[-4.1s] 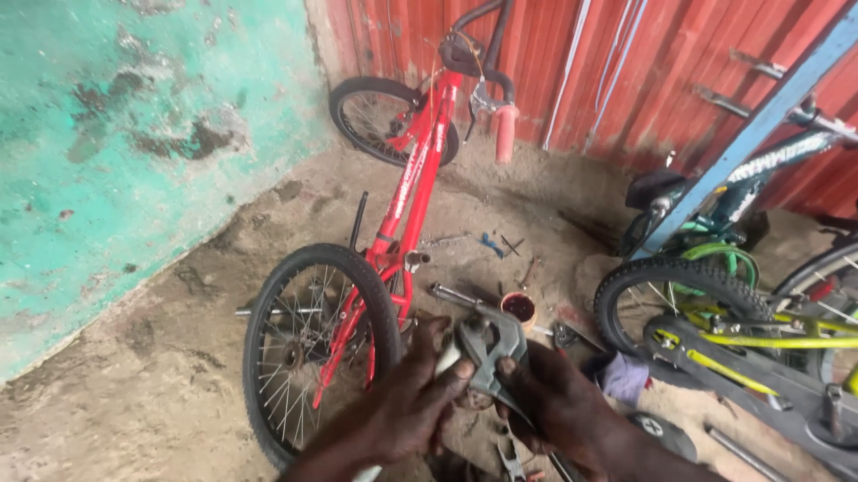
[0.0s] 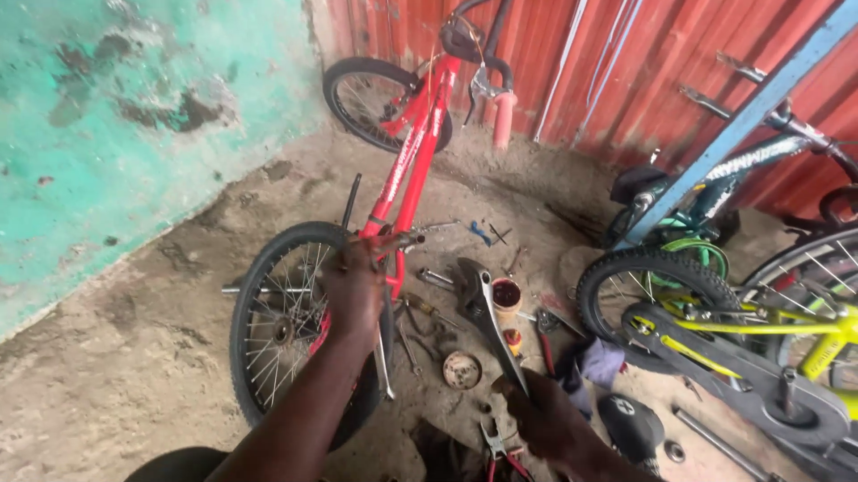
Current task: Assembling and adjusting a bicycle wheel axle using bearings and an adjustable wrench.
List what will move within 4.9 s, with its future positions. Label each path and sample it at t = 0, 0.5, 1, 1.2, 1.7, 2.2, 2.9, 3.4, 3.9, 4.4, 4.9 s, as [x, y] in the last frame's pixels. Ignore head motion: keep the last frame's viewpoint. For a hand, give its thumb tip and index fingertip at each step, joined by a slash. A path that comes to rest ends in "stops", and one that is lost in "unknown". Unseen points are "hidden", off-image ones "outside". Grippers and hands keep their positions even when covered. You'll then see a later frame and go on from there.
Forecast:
large adjustable wrench: [500, 344] [474, 368] [438, 400] [416, 420] stops
silver combination spanner: [382, 359] [404, 382] [410, 376] [434, 349] [456, 313] [443, 392] [521, 309] [520, 293] [479, 314] [482, 314] [464, 329]
metal axle with bearings: [389, 244] [409, 276] [403, 278] hidden hidden hidden [445, 286] [462, 297] [421, 267] [429, 272] [426, 281]
left hand: [363, 244]/[381, 251] [395, 261]/[421, 284] [386, 263]/[411, 285] [393, 256]/[423, 265] [438, 254]/[439, 273] [244, 163]/[274, 189] [408, 248]/[408, 240] [437, 305]/[457, 291] [417, 277]/[427, 283] [428, 289]/[443, 293] [441, 290]/[436, 301]

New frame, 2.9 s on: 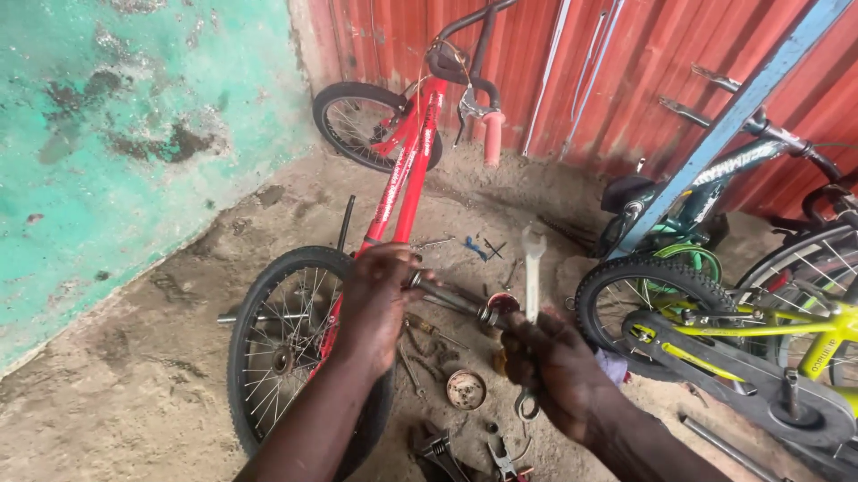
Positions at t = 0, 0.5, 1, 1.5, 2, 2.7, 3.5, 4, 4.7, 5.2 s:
silver combination spanner: [531, 319] [530, 302] [488, 325] [491, 324] [474, 341] [453, 412] [444, 330] [437, 275] stops
metal axle with bearings: [453, 297] [471, 308] [427, 279] [436, 283] [434, 292] [469, 311] [515, 239] [484, 286] stops
left hand: [414, 260]/[414, 252] [446, 317]/[465, 302] [425, 289]/[435, 294] [436, 301]/[451, 304] [449, 302]/[445, 312] [459, 328]/[470, 313] [439, 303]/[451, 263] [439, 285]/[448, 260] [435, 290]/[449, 263] [435, 280]/[447, 278]
right hand: [514, 318]/[504, 329] [525, 295]/[498, 302] [513, 343]/[495, 330] [506, 341]/[493, 358] [486, 363]/[471, 364] [490, 349]/[492, 349] [565, 275]/[530, 268] [517, 317]/[495, 336] [498, 330]/[493, 326] [490, 332]/[489, 306]

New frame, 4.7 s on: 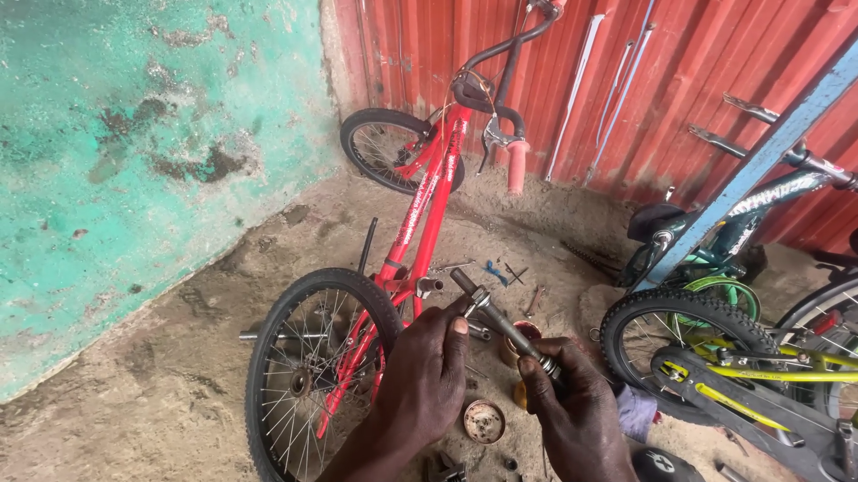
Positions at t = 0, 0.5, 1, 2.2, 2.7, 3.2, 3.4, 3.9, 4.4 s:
large adjustable wrench: [450, 471] [450, 471] [450, 471] hidden [557, 351] [522, 412] [516, 413] [514, 392] [508, 389]
silver combination spanner: [466, 312] [465, 306] [465, 320] hidden [388, 360] [431, 353] [441, 346] hidden hidden
metal axle with bearings: [509, 331] [508, 328] [500, 339] [445, 376] [408, 266] [421, 286] [432, 291] [441, 297] [451, 306]
left hand: [460, 325]/[475, 297] [460, 315]/[473, 312] [450, 314]/[486, 317] [396, 358]/[416, 374] [354, 259]/[382, 264] [374, 273]/[401, 272] [378, 276]/[413, 279] [412, 277]/[427, 289] [425, 281]/[437, 294]
right hand: [524, 368]/[518, 364] [516, 372]/[515, 343] [522, 375]/[508, 371] unknown

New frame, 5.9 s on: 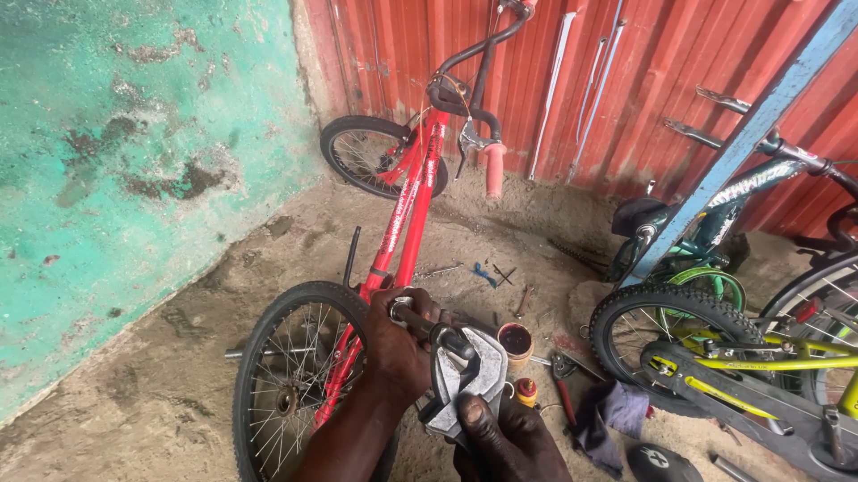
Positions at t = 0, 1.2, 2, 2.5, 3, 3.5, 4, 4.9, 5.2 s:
metal axle with bearings: [424, 327] [434, 339] [436, 343] [436, 343] [438, 340] [438, 343] stops
left hand: [401, 286]/[411, 317] [414, 298]/[421, 323] [415, 302]/[428, 335] [416, 302]/[431, 334] [431, 317]/[430, 317] [416, 304]/[432, 333] [421, 310]/[438, 341] [420, 310]/[436, 338] [431, 323]/[437, 322]
right hand: [473, 403]/[455, 423] [477, 411]/[455, 424] [474, 413]/[449, 429] [473, 419]/[445, 407] [473, 417]/[454, 388] [477, 419]/[453, 406] [481, 413]/[458, 394] [474, 420]/[453, 407] [475, 424]/[453, 412]

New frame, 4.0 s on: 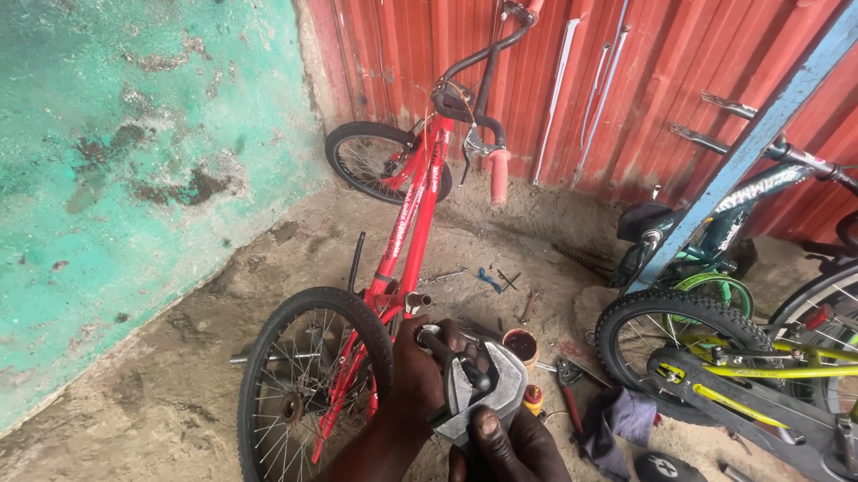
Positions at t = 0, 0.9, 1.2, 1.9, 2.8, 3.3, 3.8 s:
large adjustable wrench: [477, 428] [470, 432] [470, 434] [476, 431] [505, 438] [516, 430] [524, 393]
silver combination spanner: hidden hidden hidden [442, 421] [350, 325] [346, 358] hidden
metal axle with bearings: [444, 353] [442, 353] [442, 353] [441, 358] [450, 387] [461, 349] [466, 328]
left hand: [424, 316]/[442, 348] [423, 316]/[440, 344] [435, 329]/[440, 327] [427, 308]/[437, 337] [473, 308]/[448, 351] [447, 311]/[446, 336] [422, 304]/[446, 327]
right hand: [485, 421]/[462, 401] [478, 428]/[457, 414] [479, 432]/[457, 419] [493, 439]/[473, 403] [490, 449]/[492, 442] [525, 376]/[489, 390] [546, 354]/[496, 383]

